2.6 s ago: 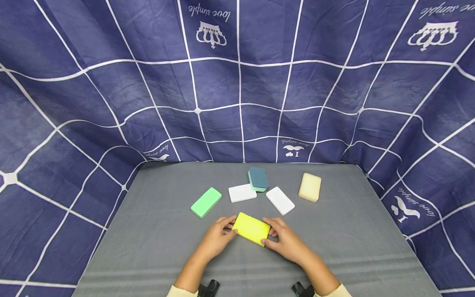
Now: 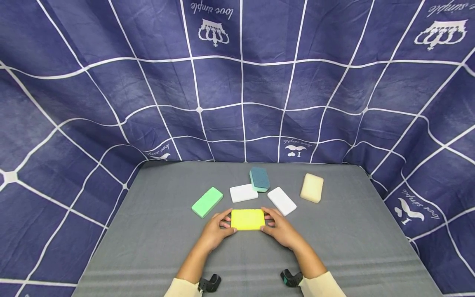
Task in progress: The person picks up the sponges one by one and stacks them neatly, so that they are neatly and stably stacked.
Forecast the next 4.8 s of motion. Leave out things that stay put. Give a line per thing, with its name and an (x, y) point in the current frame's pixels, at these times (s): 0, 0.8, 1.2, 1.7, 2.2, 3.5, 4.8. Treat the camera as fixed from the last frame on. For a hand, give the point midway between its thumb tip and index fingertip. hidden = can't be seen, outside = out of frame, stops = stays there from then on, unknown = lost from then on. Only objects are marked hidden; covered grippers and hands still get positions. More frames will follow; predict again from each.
right hand: (258, 220) (266, 212) (276, 209) (284, 208) (289, 209) (289, 212) (286, 209)

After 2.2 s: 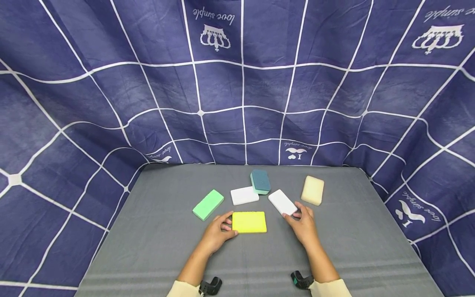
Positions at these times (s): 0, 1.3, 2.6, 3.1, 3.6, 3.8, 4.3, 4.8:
bright yellow sponge: (249, 222) (249, 222) (249, 222) (249, 222) (246, 225) (246, 228) (248, 230) (248, 231)
white sponge: (283, 203) (283, 203) (278, 202) (268, 206) (258, 214) (255, 216) (250, 219) (249, 220)
right hand: (290, 211) (290, 214) (287, 211) (278, 215) (267, 219) (265, 221) (260, 222) (259, 222)

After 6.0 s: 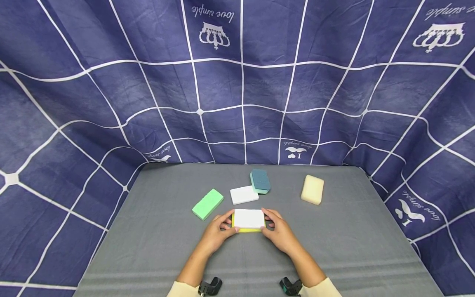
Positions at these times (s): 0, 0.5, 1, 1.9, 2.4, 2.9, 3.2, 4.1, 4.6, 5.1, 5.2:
right hand: (259, 220) (259, 221) (259, 221) (280, 204) (297, 199) (312, 197) (319, 195) (319, 195) stops

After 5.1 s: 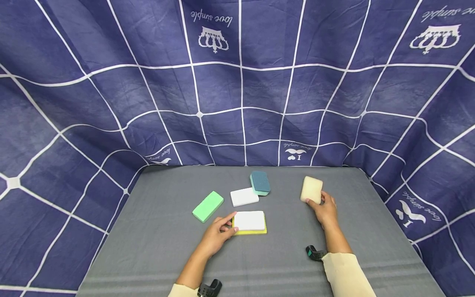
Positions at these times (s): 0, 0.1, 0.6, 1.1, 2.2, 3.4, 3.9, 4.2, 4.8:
thick cream sponge: (312, 190) (311, 190) (310, 188) (307, 190) (306, 188) (281, 197) (269, 204) (261, 208) (252, 215)
right hand: (315, 198) (315, 197) (310, 196) (310, 198) (316, 195) (293, 202) (282, 207) (273, 211) (263, 216)

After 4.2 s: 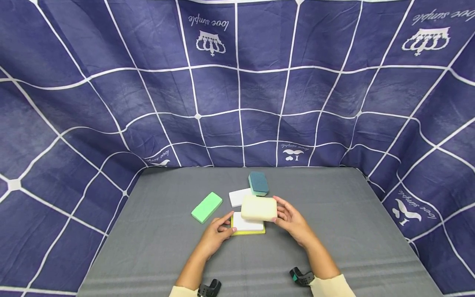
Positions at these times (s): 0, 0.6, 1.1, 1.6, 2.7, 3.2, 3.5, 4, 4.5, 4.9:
thick cream sponge: (259, 208) (250, 215) stops
right hand: (271, 211) (261, 216) (259, 217) (259, 218) (258, 218) (258, 218) (259, 217) (264, 204) (266, 196) (264, 194)

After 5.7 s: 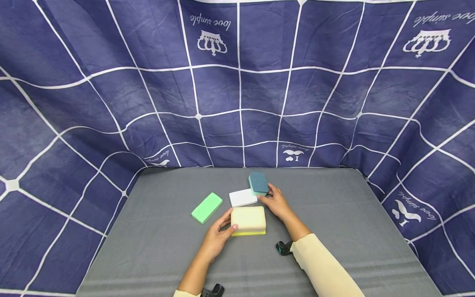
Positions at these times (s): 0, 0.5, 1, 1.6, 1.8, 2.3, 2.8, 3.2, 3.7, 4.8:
teal scouring sponge: (259, 183) (258, 183) (259, 183) (261, 184) (263, 184) (266, 182) (261, 188) (256, 200) (252, 209) (251, 212)
right hand: (262, 191) (260, 188) (259, 188) (263, 190) (264, 190) (268, 189) (268, 196) (265, 203) (261, 210) (262, 213)

